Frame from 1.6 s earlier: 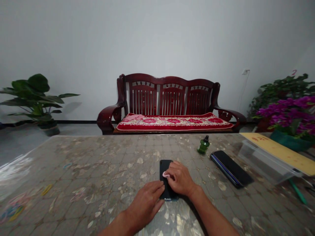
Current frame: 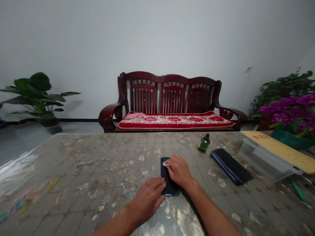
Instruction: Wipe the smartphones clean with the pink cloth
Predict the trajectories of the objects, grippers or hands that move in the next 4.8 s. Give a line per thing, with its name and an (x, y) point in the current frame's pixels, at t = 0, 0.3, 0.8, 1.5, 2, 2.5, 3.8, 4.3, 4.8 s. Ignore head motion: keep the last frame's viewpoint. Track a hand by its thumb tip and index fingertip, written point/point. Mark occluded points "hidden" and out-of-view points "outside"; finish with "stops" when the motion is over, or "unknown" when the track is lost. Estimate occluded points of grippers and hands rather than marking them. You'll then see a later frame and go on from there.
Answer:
smartphone with iridescent blue back: (169, 177) (169, 177) (169, 177) (170, 177) (169, 177) (169, 177) (169, 174) (165, 167) (164, 167)
small pink cloth: (166, 164) (167, 162) (166, 163) (167, 162) (167, 163) (168, 165) (183, 157) (180, 158) (177, 162)
left hand: (161, 197)/(167, 187) (163, 196)/(168, 187) (163, 195)/(168, 186) (164, 196)/(168, 187) (164, 196)/(167, 187) (163, 196)/(167, 187) (157, 171)/(171, 162) (154, 179)/(159, 164) (154, 177)/(156, 161)
right hand: (168, 165)/(166, 166) (169, 163)/(166, 163) (168, 164)/(165, 165) (168, 163)/(166, 164) (168, 165)/(166, 165) (169, 166)/(168, 167) (184, 156)/(181, 154) (179, 156)/(178, 156) (178, 163)/(176, 164)

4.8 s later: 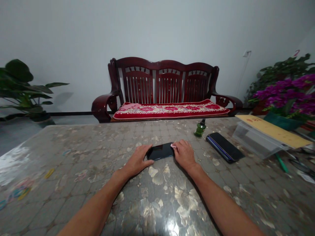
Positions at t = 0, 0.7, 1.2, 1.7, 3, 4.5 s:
small pink cloth: (173, 146) (165, 149) (167, 146) (167, 146) (164, 153) (166, 155)
left hand: (152, 161)/(153, 146) (153, 159)/(154, 145) (152, 160)/(153, 146) (152, 160)/(153, 146) (152, 160)/(154, 149) (153, 159)/(155, 153)
right hand: (174, 147)/(172, 148) (167, 149)/(166, 150) (169, 146)/(168, 148) (168, 146)/(167, 147) (166, 153)/(165, 154) (169, 156)/(167, 156)

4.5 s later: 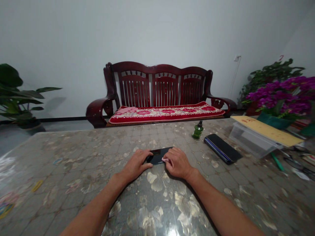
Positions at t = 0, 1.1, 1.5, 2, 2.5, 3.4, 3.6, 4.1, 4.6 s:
smartphone with iridescent blue back: (159, 156) (161, 153) (161, 152) (161, 151) (161, 150) (158, 150) (160, 149) (158, 153) (164, 157)
small pink cloth: (165, 159) (169, 155) (171, 150) (171, 149) (177, 142) (179, 140) (177, 140) (170, 146) (166, 150)
left hand: (152, 164)/(153, 157) (152, 164)/(155, 156) (153, 161)/(156, 155) (153, 158)/(156, 154) (151, 156)/(154, 153) (148, 154)/(148, 156) (149, 156)/(150, 156) (150, 154)/(153, 152) (158, 172)/(160, 159)
right hand: (168, 160)/(166, 160) (171, 155)/(169, 156) (173, 152)/(171, 152) (173, 150)/(170, 150) (177, 142)/(175, 142) (179, 139)/(177, 139) (177, 140)/(175, 139) (169, 144)/(167, 145) (166, 149)/(164, 149)

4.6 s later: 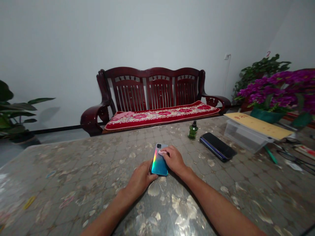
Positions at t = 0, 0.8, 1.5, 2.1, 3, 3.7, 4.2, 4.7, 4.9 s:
small pink cloth: (162, 153) (160, 156) (162, 153) (161, 146) (162, 150) (156, 149) (153, 148) (155, 155) (156, 151)
left hand: (155, 176)/(157, 163) (157, 177)/(158, 169) (159, 177)/(162, 167) (159, 177)/(163, 169) stops
right hand: (162, 152)/(160, 152) (162, 156)/(159, 157) (164, 158)/(160, 158) (163, 148)/(160, 150) (164, 151)/(161, 153) (159, 151)/(156, 153) (157, 151)/(154, 153) (157, 156)/(155, 158) (158, 154)/(156, 157)

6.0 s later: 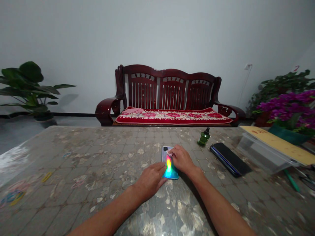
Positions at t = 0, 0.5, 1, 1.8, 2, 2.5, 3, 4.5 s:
small pink cloth: (170, 153) (166, 154) (168, 153) (167, 157) (165, 153) (166, 153) (168, 155) (182, 149)
left hand: (165, 179)/(168, 172) (165, 179)/(169, 172) (165, 179)/(169, 172) (165, 179)/(169, 173) (166, 179)/(169, 172) (167, 179)/(168, 177) (167, 179)/(166, 178) (155, 160)/(165, 150)
right hand: (173, 155)/(168, 155) (170, 156)/(165, 156) (172, 155)/(167, 155) (171, 158)/(167, 159) (170, 156)/(165, 155) (171, 156)/(165, 155) (172, 158)/(167, 157) (184, 149)/(180, 148)

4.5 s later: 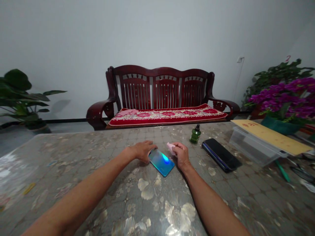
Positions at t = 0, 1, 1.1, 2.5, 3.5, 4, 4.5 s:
smartphone with iridescent blue back: (161, 161) (154, 160) stops
small pink cloth: (171, 148) (156, 161) (155, 161) (161, 152) (161, 153) (160, 153) (154, 156)
left hand: (146, 162)/(157, 150) (144, 170)/(146, 156) (144, 170)/(146, 156) (145, 171)/(146, 159) stops
right hand: (173, 148)/(170, 147) (160, 162)/(156, 162) (160, 162)/(156, 162) (164, 154)/(160, 154) (163, 155)/(160, 154) (162, 156)/(159, 155) (158, 158)/(154, 157)

